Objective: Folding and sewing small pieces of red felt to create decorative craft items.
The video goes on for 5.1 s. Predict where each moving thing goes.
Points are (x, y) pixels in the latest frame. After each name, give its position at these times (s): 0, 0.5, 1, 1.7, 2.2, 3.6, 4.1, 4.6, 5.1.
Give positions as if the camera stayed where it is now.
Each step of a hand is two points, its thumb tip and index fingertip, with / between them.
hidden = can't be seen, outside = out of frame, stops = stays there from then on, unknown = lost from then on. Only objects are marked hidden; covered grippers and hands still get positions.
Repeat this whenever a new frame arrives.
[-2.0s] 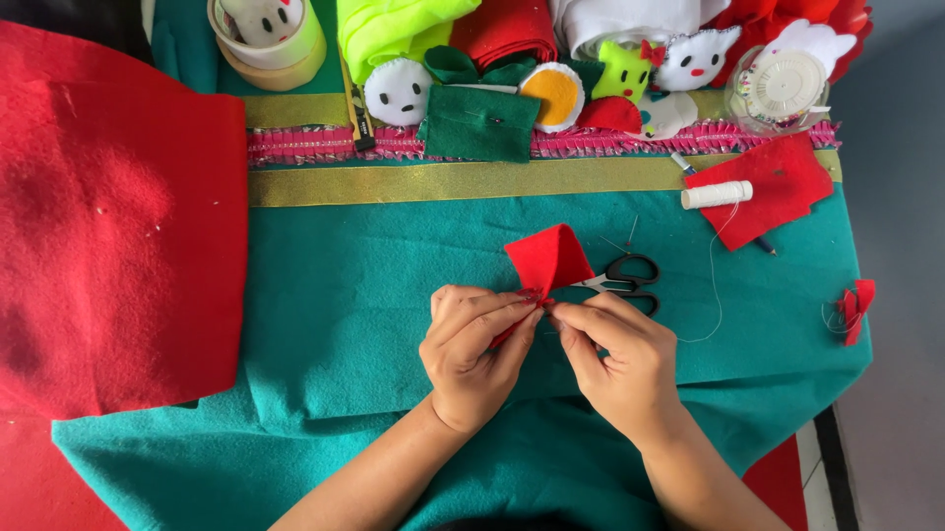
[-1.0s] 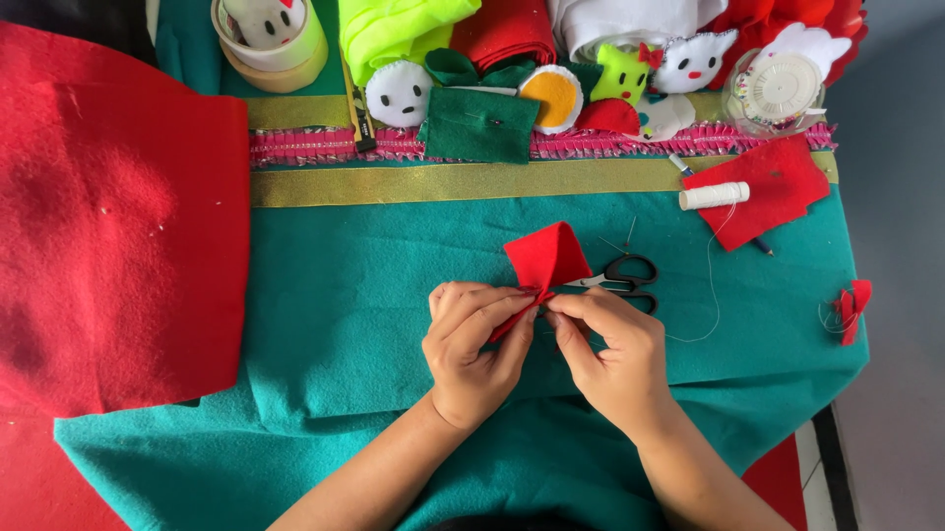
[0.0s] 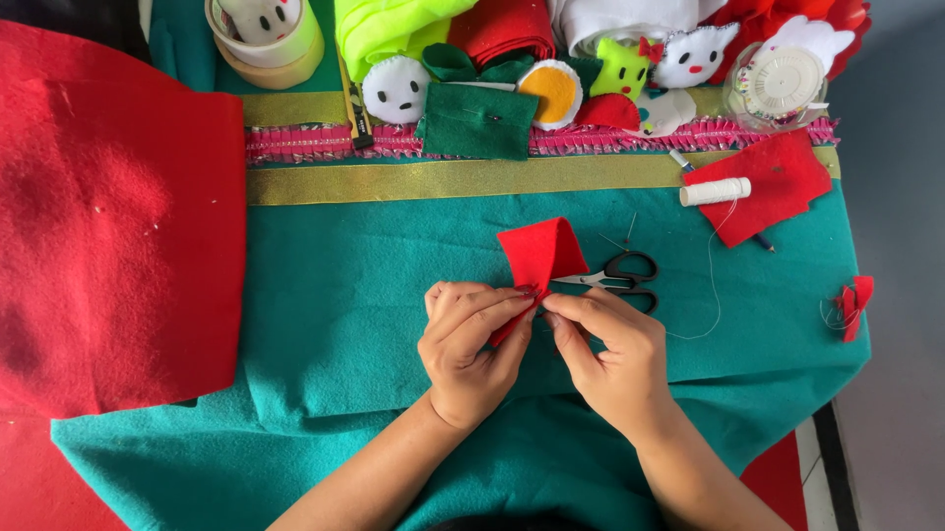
right hand: (553, 307)/(539, 302) (548, 304)/(541, 298) (547, 302)/(543, 300) (544, 306)/(564, 299) (568, 263)/(555, 271) (557, 255)/(537, 271) (556, 255)/(534, 273) (570, 252)/(550, 265) (542, 300)/(533, 295)

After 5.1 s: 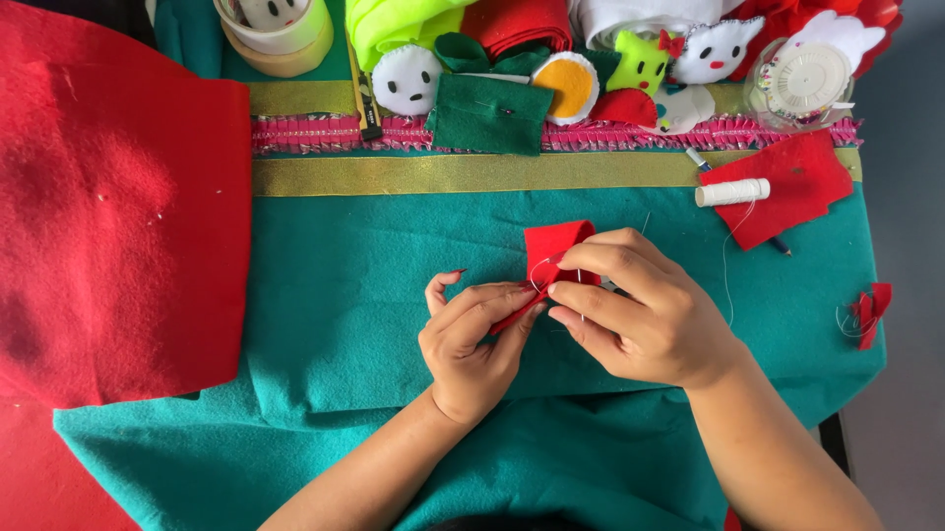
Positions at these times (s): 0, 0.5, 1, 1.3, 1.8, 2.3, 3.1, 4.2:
folded red felt piece: (545, 270) (542, 266) (539, 267) (542, 271) (535, 276) (539, 283) (538, 286) (544, 298)
sewing needle with white thread: (580, 295) (571, 281) (565, 285) (561, 287) (555, 291) (558, 279) (554, 289) (548, 306)
right hand: (554, 300)/(545, 295) (552, 283)/(542, 288) (552, 273)/(543, 281) (554, 275)/(550, 282) (563, 271)/(550, 277) (560, 264)/(544, 267) (557, 270)/(539, 281) (566, 269)/(535, 255)

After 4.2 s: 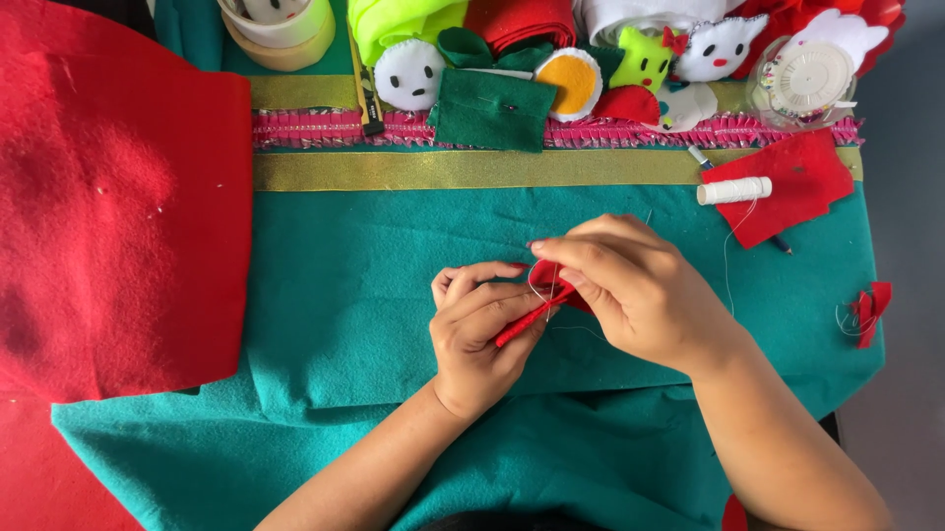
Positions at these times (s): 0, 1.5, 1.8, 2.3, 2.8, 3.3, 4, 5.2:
folded red felt piece: (546, 295) (555, 272) (552, 267) (558, 271) (555, 270) (555, 288) (574, 304) (564, 307)
sewing needle with white thread: (551, 302) (545, 298) (549, 298) (550, 300) (553, 308) (560, 304) (570, 296) (564, 325)
left hand: (545, 306)/(547, 296) (535, 293)/(537, 283) (539, 295)/(540, 287) (543, 301)/(547, 296) (540, 300)/(542, 295) (558, 314)/(562, 314) stops
right hand: (569, 266)/(538, 251) (561, 305)/(552, 306) (556, 304)/(552, 304) (555, 309)/(568, 313) (562, 323)/(579, 336) (549, 292)/(554, 304) (605, 284)/(584, 294) (577, 300)/(559, 296)

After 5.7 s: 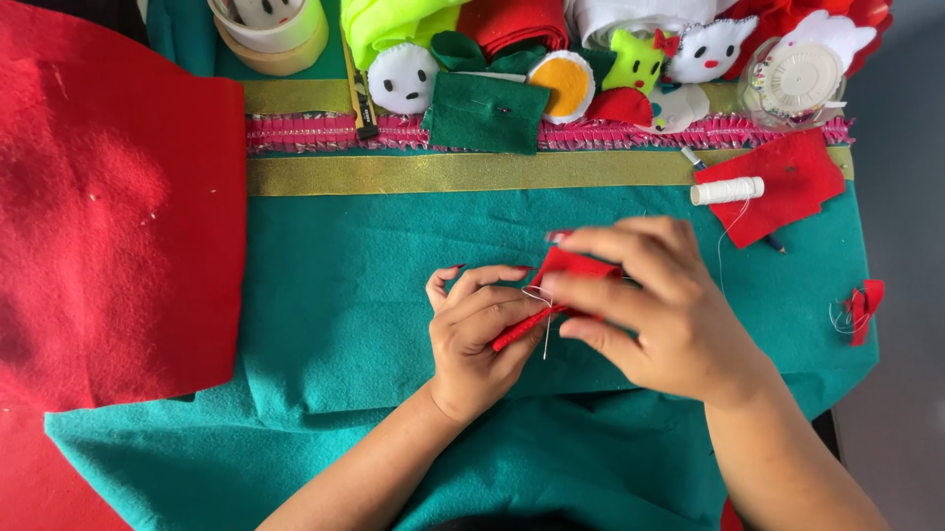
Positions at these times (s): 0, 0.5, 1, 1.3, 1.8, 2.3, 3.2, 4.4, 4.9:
folded red felt piece: (552, 295) (554, 284) (554, 278) (553, 275) (553, 273) (554, 282) (578, 302) (562, 317) (564, 311)
sewing needle with white thread: (548, 336) (533, 450) (538, 308) (538, 294) (540, 293) (554, 296) (580, 302) (568, 338) (559, 348)
left hand: (543, 313)/(548, 311) (536, 302)/(536, 297) (529, 291)/(527, 284) (530, 294)/(528, 281) (535, 297)/(534, 286) (547, 305)/(549, 299) (566, 320)/(568, 318) (559, 332)/(567, 329) (553, 326)/(561, 320)
right hand: (559, 321)/(547, 282) (539, 451)/(525, 437) (545, 316)/(536, 311) (554, 295)/(545, 293) (554, 294)/(546, 294) (571, 290)/(579, 284) (605, 264)/(589, 284) (579, 316)/(567, 317) (592, 310)/(557, 287)

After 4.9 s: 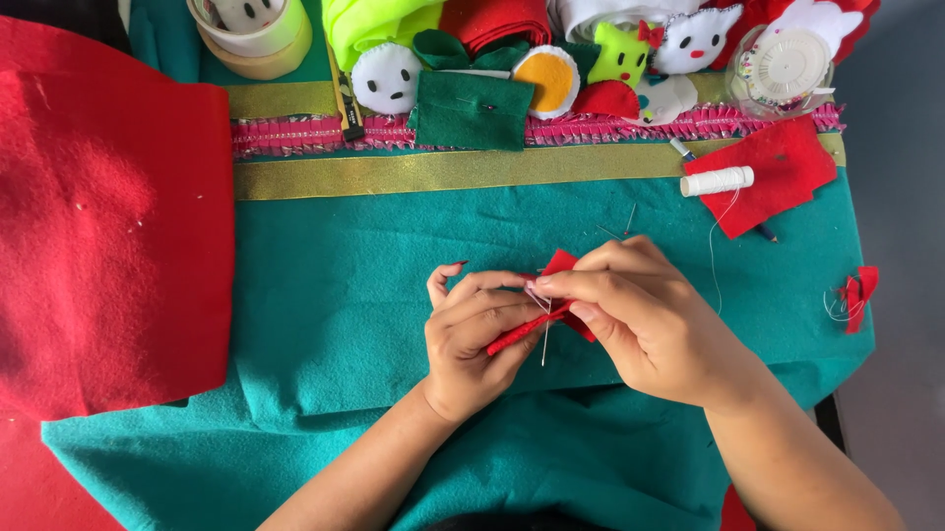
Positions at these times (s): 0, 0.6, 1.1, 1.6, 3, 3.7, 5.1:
folded red felt piece: (552, 307) (552, 284) (544, 276) (543, 272) (541, 285) (581, 326) (568, 325)
sewing needle with white thread: (545, 344) (523, 447) (531, 300) (534, 294) hidden (583, 294) (569, 322)
left hand: (542, 321)/(549, 315) (528, 305)/(531, 302) (522, 290)/(519, 280) (526, 295)/(521, 282) (540, 309)/(540, 301) (564, 341)/(568, 338) (560, 344)/(562, 337)
right hand: (577, 305)/(542, 282) (517, 450)/(513, 441) (550, 311)/(538, 301) (549, 301)/(538, 300) (554, 279)/(563, 285) (589, 249)/(576, 245) (586, 295)/(574, 310)

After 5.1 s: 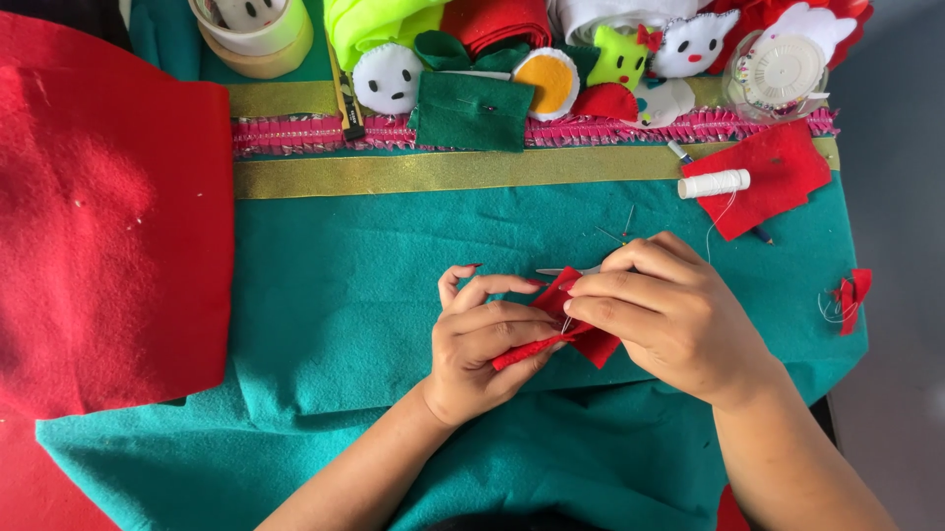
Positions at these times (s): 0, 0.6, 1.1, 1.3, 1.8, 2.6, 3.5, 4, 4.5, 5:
folded red felt piece: (565, 324) (562, 329) (563, 321) (555, 310) (563, 304) (551, 285) (538, 275) stops
sewing needle with white thread: (567, 322) (563, 326) (559, 333) (552, 346) (552, 346) (551, 347) (536, 300) (535, 304) (537, 308) hidden
left hand: (558, 343)/(560, 336) (555, 340)/(561, 334) (553, 335)/(554, 332) (553, 335)/(554, 332) (542, 322)/(545, 317) (533, 311)/(530, 307) (528, 303)/(524, 292) stops
right hand: (584, 294)/(572, 309) (575, 306)/(568, 318) (592, 310)/(564, 291) (565, 328)/(562, 313) (523, 469)/(512, 460) (543, 341)/(560, 331) (554, 301)/(542, 303) (551, 304)/(539, 303) (553, 300)/(557, 281) (542, 307)/(555, 305)

